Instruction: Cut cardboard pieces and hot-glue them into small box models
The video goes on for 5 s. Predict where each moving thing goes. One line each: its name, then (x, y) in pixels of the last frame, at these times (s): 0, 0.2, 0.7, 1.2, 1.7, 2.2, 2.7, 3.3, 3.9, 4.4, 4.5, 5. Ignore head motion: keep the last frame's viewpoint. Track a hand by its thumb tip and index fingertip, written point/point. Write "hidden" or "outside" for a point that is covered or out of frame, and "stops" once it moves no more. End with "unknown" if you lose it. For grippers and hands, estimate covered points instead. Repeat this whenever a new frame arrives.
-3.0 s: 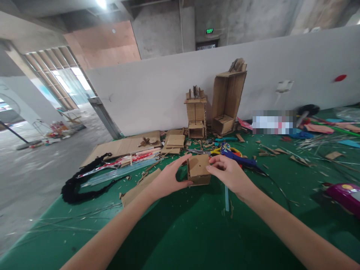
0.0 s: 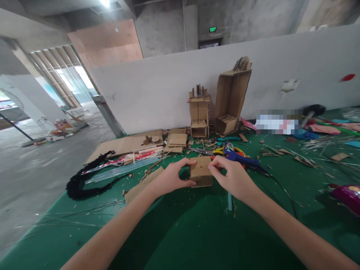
small open cardboard box: (201, 171) (201, 171) (202, 169) (200, 168) (199, 167) (198, 169) (196, 172) (197, 173) (204, 181) (193, 170) (193, 170) (193, 175)
left hand: (196, 184)/(196, 164) (196, 184)/(194, 161) (196, 182)/(190, 164) (194, 181)/(192, 166) (195, 182)/(190, 152) (195, 184)/(194, 157) (196, 190)/(193, 156) (194, 190)/(196, 159) (200, 184)/(199, 162) (180, 162)/(187, 155) (179, 163)/(188, 157) (177, 167)/(185, 155)
right hand: (212, 167)/(211, 172) (211, 167)/(212, 171) (212, 166)/(202, 161) (208, 171)/(202, 164) (207, 170)/(203, 161) (207, 173)/(201, 163) (205, 174)/(199, 164) (205, 175)/(201, 158) (209, 162)/(207, 155) (211, 163)/(208, 159) (211, 163)/(209, 161) (210, 166)/(211, 163)

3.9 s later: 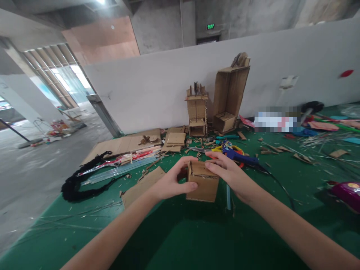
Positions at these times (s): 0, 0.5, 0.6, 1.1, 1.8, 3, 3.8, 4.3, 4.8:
small open cardboard box: (202, 181) (191, 170) (191, 170) (190, 175) (185, 161) (167, 155) (173, 160) (177, 170) (177, 172)
blue hot glue gun: (233, 156) (233, 156) (233, 156) (233, 156) (233, 156) (233, 155) (215, 175) (198, 183) (195, 184)
left hand: (197, 184)/(197, 161) (177, 162)/(184, 154) (175, 163)/(186, 156) (173, 168)/(183, 154) (173, 158)/(176, 145) (153, 146)/(171, 145) (158, 154)/(170, 151) (163, 158)/(175, 149) (162, 159)/(174, 150)
right hand: (207, 161)/(205, 155) (209, 162)/(206, 158) (209, 163)/(207, 160) (208, 166)/(209, 162) (205, 167)/(210, 175) (248, 161)/(243, 153) (211, 179)/(212, 177) (208, 185)/(212, 181) (207, 184)/(211, 182)

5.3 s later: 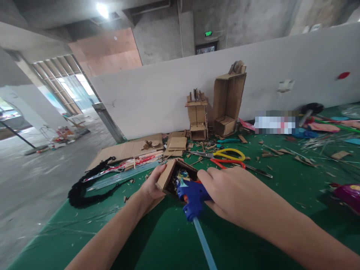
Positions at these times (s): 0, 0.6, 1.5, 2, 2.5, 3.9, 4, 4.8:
small open cardboard box: (177, 180) (175, 181) (175, 181) (174, 180) hidden (173, 171) (171, 170) (173, 175)
blue hot glue gun: (193, 197) (182, 197) (186, 200) (190, 206) (186, 202) (198, 191) (203, 190) (197, 188)
left hand: (165, 165)/(178, 163) (168, 165)/(180, 174) (168, 165)/(180, 174) (166, 164)/(179, 170) unknown
right hand: (209, 192)/(207, 187) (215, 193)/(199, 183) (212, 184)/(208, 187) (220, 183)/(217, 193) (215, 191)/(205, 186) (218, 184)/(214, 184) (224, 185)/(220, 186) (189, 199)/(200, 201)

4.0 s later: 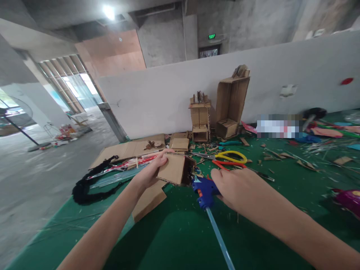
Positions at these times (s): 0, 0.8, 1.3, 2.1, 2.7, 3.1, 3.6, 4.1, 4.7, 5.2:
small open cardboard box: (175, 170) (177, 175) (175, 173) (173, 178) (170, 177) (174, 177) (176, 177) stops
blue hot glue gun: (206, 191) (203, 187) (210, 192) (201, 188) (216, 190) (194, 189) (202, 188) (196, 190) (205, 183) (197, 189)
left hand: (167, 158)/(176, 149) (162, 171)/(170, 157) (160, 169)/(167, 156) (153, 175)/(164, 160) (151, 172)/(164, 160) (157, 174)/(169, 158) (158, 168)/(169, 156) (161, 168)/(172, 158) (162, 165)/(174, 156) (159, 167)/(172, 153)
right hand: (227, 186)/(223, 187) (193, 198)/(203, 201) (203, 203)/(217, 208) (187, 199)/(196, 207) (197, 201)/(203, 209) (181, 200)/(183, 202) (190, 195)/(201, 205) (190, 198)/(200, 205) (185, 186)/(192, 198) (181, 196)/(189, 208)

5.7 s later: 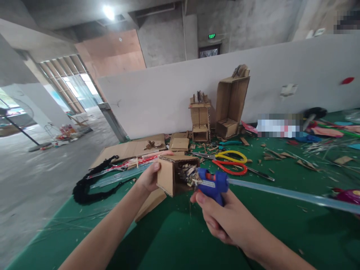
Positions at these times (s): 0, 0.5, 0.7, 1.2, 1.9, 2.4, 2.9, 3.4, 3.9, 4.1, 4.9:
small open cardboard box: (177, 175) (169, 153) (173, 154) (174, 154) (187, 163) (196, 173) (195, 173) (198, 170) (197, 171) (186, 159) (173, 149)
blue hot glue gun: (211, 185) (222, 178) (215, 188) (191, 183) (184, 182) stops
scissors with red and yellow handles: (221, 160) (221, 160) (221, 160) (221, 160) (221, 160) (221, 160) (221, 160) (221, 160) (221, 160) (221, 160) (227, 146)
left hand: (160, 164)/(172, 151) (158, 152)/(160, 140) (161, 154)/(162, 141) (162, 154)/(163, 143) (180, 165)/(183, 151) (186, 180)/(192, 160) (188, 176)/(191, 160) (193, 163)/(186, 157) (192, 171)/(192, 152) (176, 158)/(178, 148) (164, 151)/(162, 139)
right hand: (193, 192)/(196, 200) (231, 185)/(228, 174) (225, 190)/(219, 178) (200, 188)/(195, 181) (225, 163)/(222, 148) (208, 190)/(201, 158) (204, 188)/(200, 158) (204, 172)/(204, 155) (205, 175)/(206, 151) (222, 162)/(222, 148) (229, 156)/(236, 161)

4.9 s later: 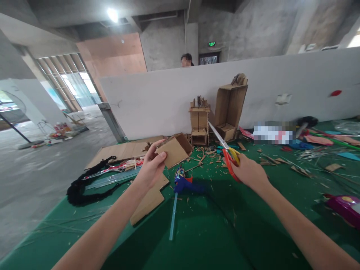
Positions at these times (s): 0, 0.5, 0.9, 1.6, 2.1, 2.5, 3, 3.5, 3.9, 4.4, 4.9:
small open cardboard box: (174, 151) (166, 144) (167, 144) (173, 147) (173, 148) (175, 148) (174, 149) (177, 152) stops
scissors with red and yellow handles: (227, 150) (219, 162) (213, 170) (212, 171) stops
left hand: (165, 153)/(164, 141) (159, 146)/(155, 136) (158, 147)/(156, 140) (163, 151)/(160, 140) (163, 151)/(161, 138) (165, 152)/(163, 139) (164, 152)/(162, 139) (168, 154)/(166, 141) stops
right hand: (227, 160)/(234, 165) (213, 174)/(222, 181) (209, 182)/(218, 184) (206, 178)/(217, 183) (207, 185)/(217, 186) (206, 179)/(218, 184) (207, 179)/(219, 184) (206, 178)/(217, 185) stops

